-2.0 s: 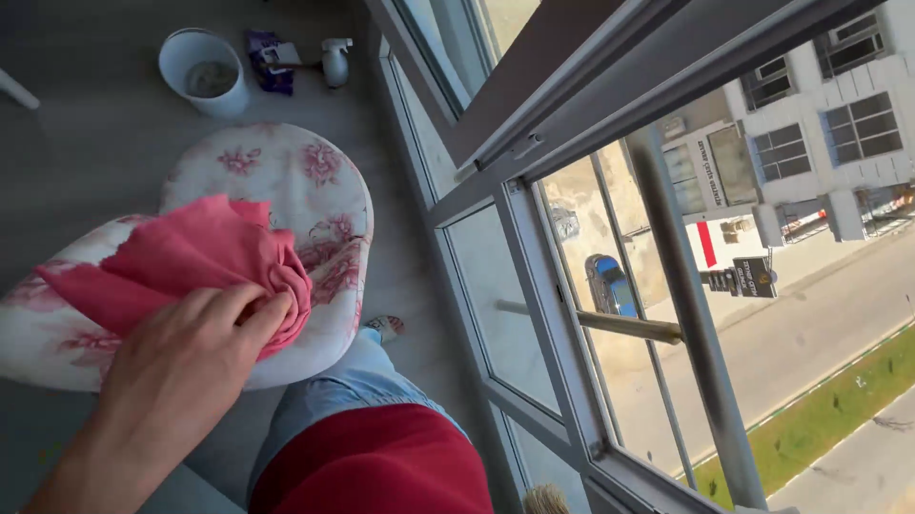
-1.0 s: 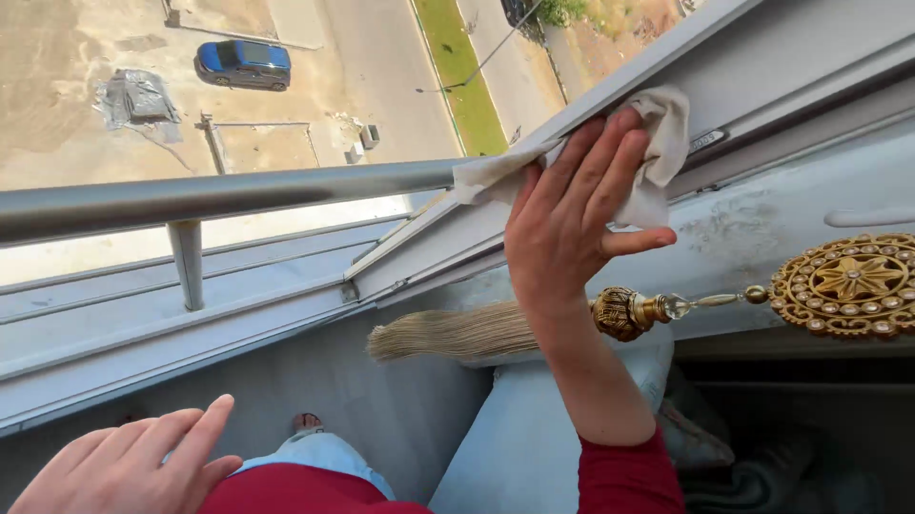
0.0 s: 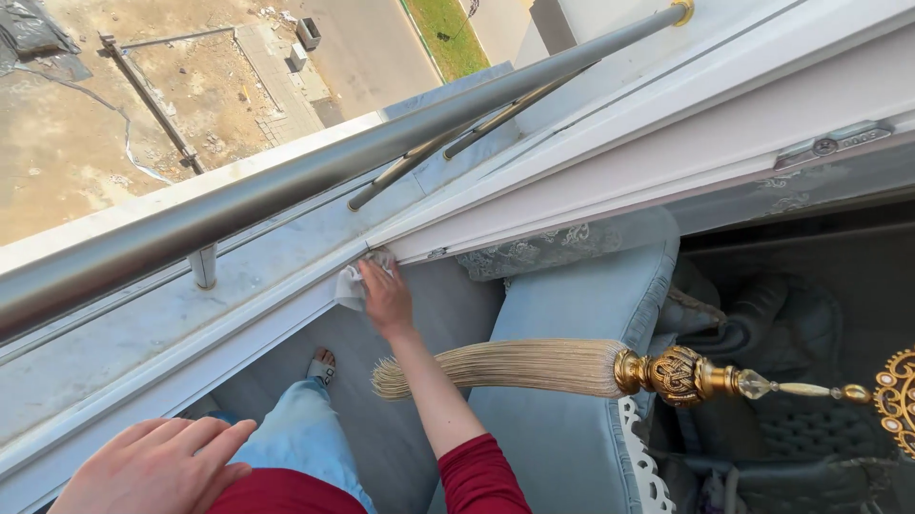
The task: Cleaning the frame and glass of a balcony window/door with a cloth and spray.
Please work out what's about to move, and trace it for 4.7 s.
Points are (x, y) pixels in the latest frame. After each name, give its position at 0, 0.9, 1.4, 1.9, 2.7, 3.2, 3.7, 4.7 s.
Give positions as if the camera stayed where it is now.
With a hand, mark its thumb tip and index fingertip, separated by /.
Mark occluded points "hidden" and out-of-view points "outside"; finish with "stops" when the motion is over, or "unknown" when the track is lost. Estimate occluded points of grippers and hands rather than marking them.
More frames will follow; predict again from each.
white cleaning wipe: (357, 281) (363, 318) (344, 337) (306, 369) (183, 438) (56, 461) outside (344, 325)
left hand: (235, 476)/(231, 431) (241, 471)/(223, 456) (235, 478)/(217, 461) (304, 443)/(277, 429) (296, 451)/(276, 448) (153, 499)/(112, 490) (242, 513)/(212, 509) (245, 440)/(223, 443)
right hand: (364, 281)/(362, 262) (370, 305)/(388, 282) (342, 336)/(356, 303) (297, 400)/(305, 350) (208, 430)/(163, 429) (99, 445)/(32, 454) (49, 502)/outside (352, 323)/(327, 315)

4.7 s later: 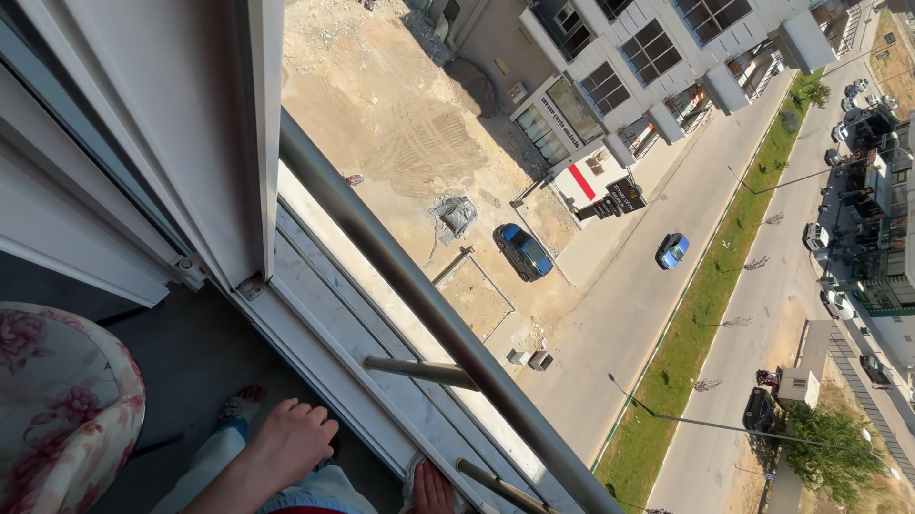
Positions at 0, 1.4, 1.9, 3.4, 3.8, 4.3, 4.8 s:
white cleaning wipe: (412, 483) (279, 338) (302, 385) (431, 483) (468, 490) (379, 391) (460, 499)
left hand: (326, 456)/(321, 437) (271, 461)/(271, 421) (247, 476)/(255, 440) (329, 403)/(343, 386) (324, 410)/(344, 386) (327, 420)/(334, 387) (352, 425)/(356, 388)
right hand: (414, 489)/(419, 462) (288, 350)/(293, 316) (312, 403)/(313, 371) (435, 497)/(444, 473) (438, 474)/(453, 462) (343, 381)/(353, 361) (420, 450)/(427, 457)

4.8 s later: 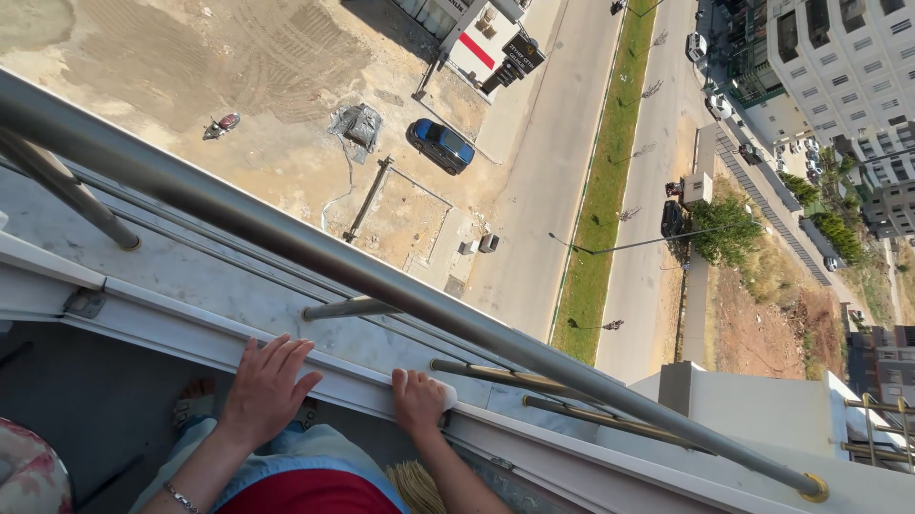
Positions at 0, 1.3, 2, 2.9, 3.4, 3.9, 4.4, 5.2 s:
white cleaning wipe: (445, 395) (420, 348) (210, 268) (225, 265) (231, 251) (210, 251) (310, 303) (438, 362)
left hand: (315, 372)/(307, 337) (310, 365)/(298, 343) (264, 383)/(238, 354) (314, 498)/(312, 493) (231, 426)/(233, 430) (280, 492)/(286, 486) (260, 409)/(254, 392) (333, 390)/(324, 371)
right hand: (396, 368)/(405, 372) (400, 344)/(403, 338) (211, 262)/(212, 238) (223, 261)/(223, 246) (230, 240)/(240, 249) (204, 244)/(211, 246) (307, 296)/(313, 304) (406, 358)/(409, 352)

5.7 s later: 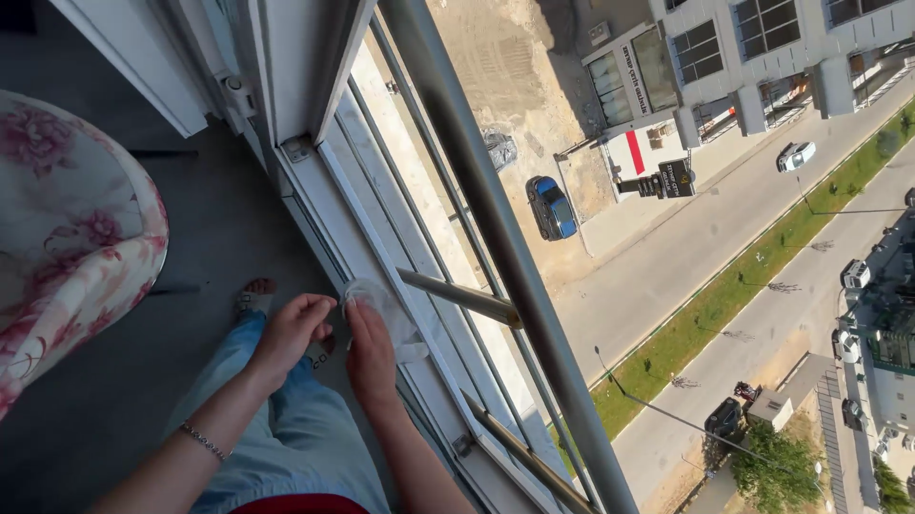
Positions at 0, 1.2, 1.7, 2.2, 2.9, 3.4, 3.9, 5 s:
white cleaning wipe: (386, 317) (289, 180) (297, 187) (278, 171) (290, 210) (279, 175) (273, 230) (251, 129)
left hand: (324, 308)/(336, 310) (308, 220)/(296, 186) (293, 197)/(289, 181) (287, 199)/(286, 169) (277, 190)/(274, 153) (273, 204)/(278, 183) (251, 219)/(245, 203) (251, 211)/(244, 201)
right hand: (356, 334)/(349, 303) (303, 181)/(315, 165) (308, 173)/(318, 165) (294, 188)/(296, 144) (291, 174)/(299, 156) (294, 175)/(302, 179) (310, 203)/(298, 204) (253, 155)/(234, 130)

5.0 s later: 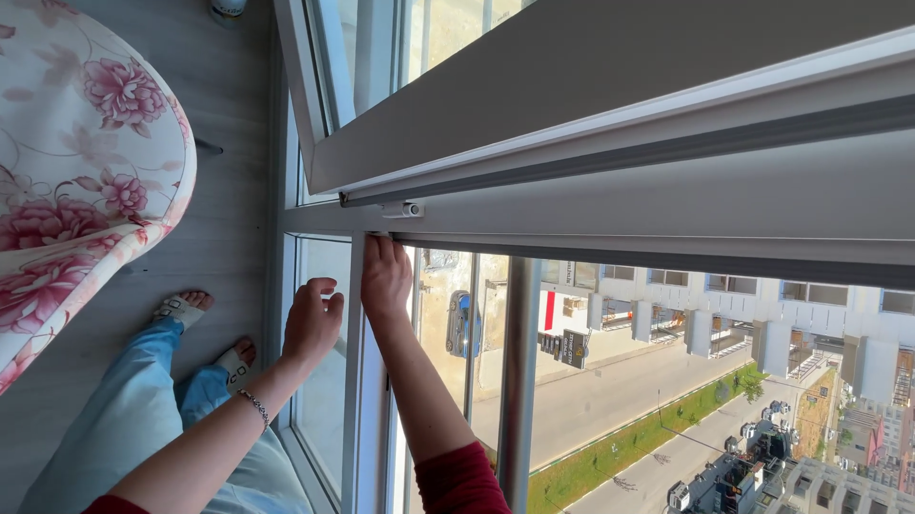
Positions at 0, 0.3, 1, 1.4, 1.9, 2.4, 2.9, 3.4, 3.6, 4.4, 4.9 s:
white cleaning wipe: (380, 240) (373, 242) (345, 337) (389, 374) (423, 424) (438, 411) (439, 425) (438, 364) (426, 353) (412, 347) hidden
left hand: (338, 295)/(330, 285) (336, 300)/(330, 288) (333, 300)/(331, 293) (372, 329)/(370, 327) (445, 405)/(446, 401) (439, 396)/(437, 389) (443, 396)/(433, 385) (410, 363)/(404, 358) (402, 355)/(397, 352) (401, 345)/(393, 347) (406, 334)/(401, 336)
right hand: (370, 256)/(369, 236) (374, 262)/(372, 240) (359, 294)/(358, 274) (409, 365)/(405, 349) (422, 442)/(450, 367) (444, 413)/(446, 402) (468, 399)/(459, 401) (429, 364)/(432, 348) (423, 350)/(423, 343) (413, 339)/(414, 337) (419, 332)/(422, 326)

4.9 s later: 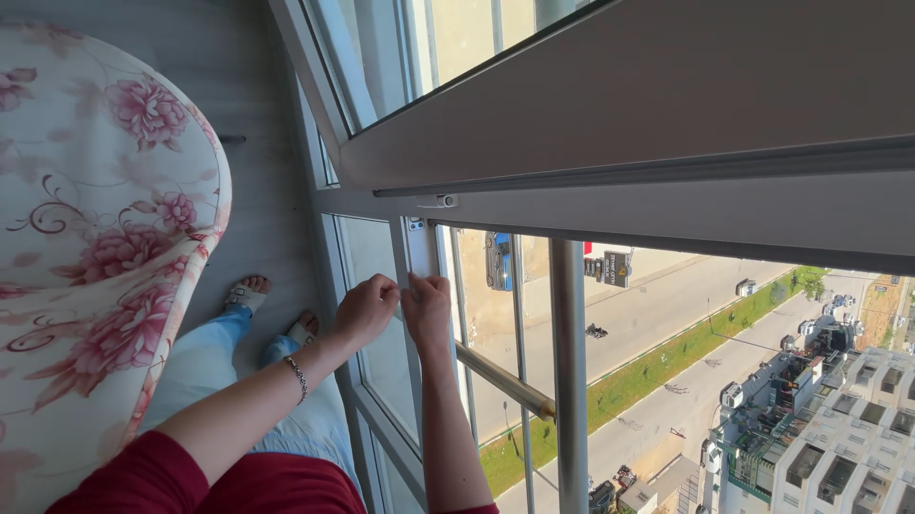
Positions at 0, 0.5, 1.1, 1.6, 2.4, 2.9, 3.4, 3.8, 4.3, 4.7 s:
white cleaning wipe: hidden hidden hidden hidden hidden hidden (451, 479) (435, 458) (145, 471) hidden
left hand: (393, 287)/(389, 288) (372, 277)/(369, 276) (374, 280)/(373, 277) (378, 285)/(377, 284) (379, 303)/(376, 302) (394, 352)/(390, 346) (389, 374)/(386, 366) (379, 392)/(379, 387) (107, 407)/(135, 386) unknown
right hand: (407, 284)/(411, 276) (401, 249)/(402, 242) (411, 263)/(405, 248) (409, 243)/(417, 237) (410, 383)/(410, 356) (403, 359)/(413, 341) (433, 489)/(442, 469) (451, 474)/(461, 447) (197, 495)/(208, 455) outside

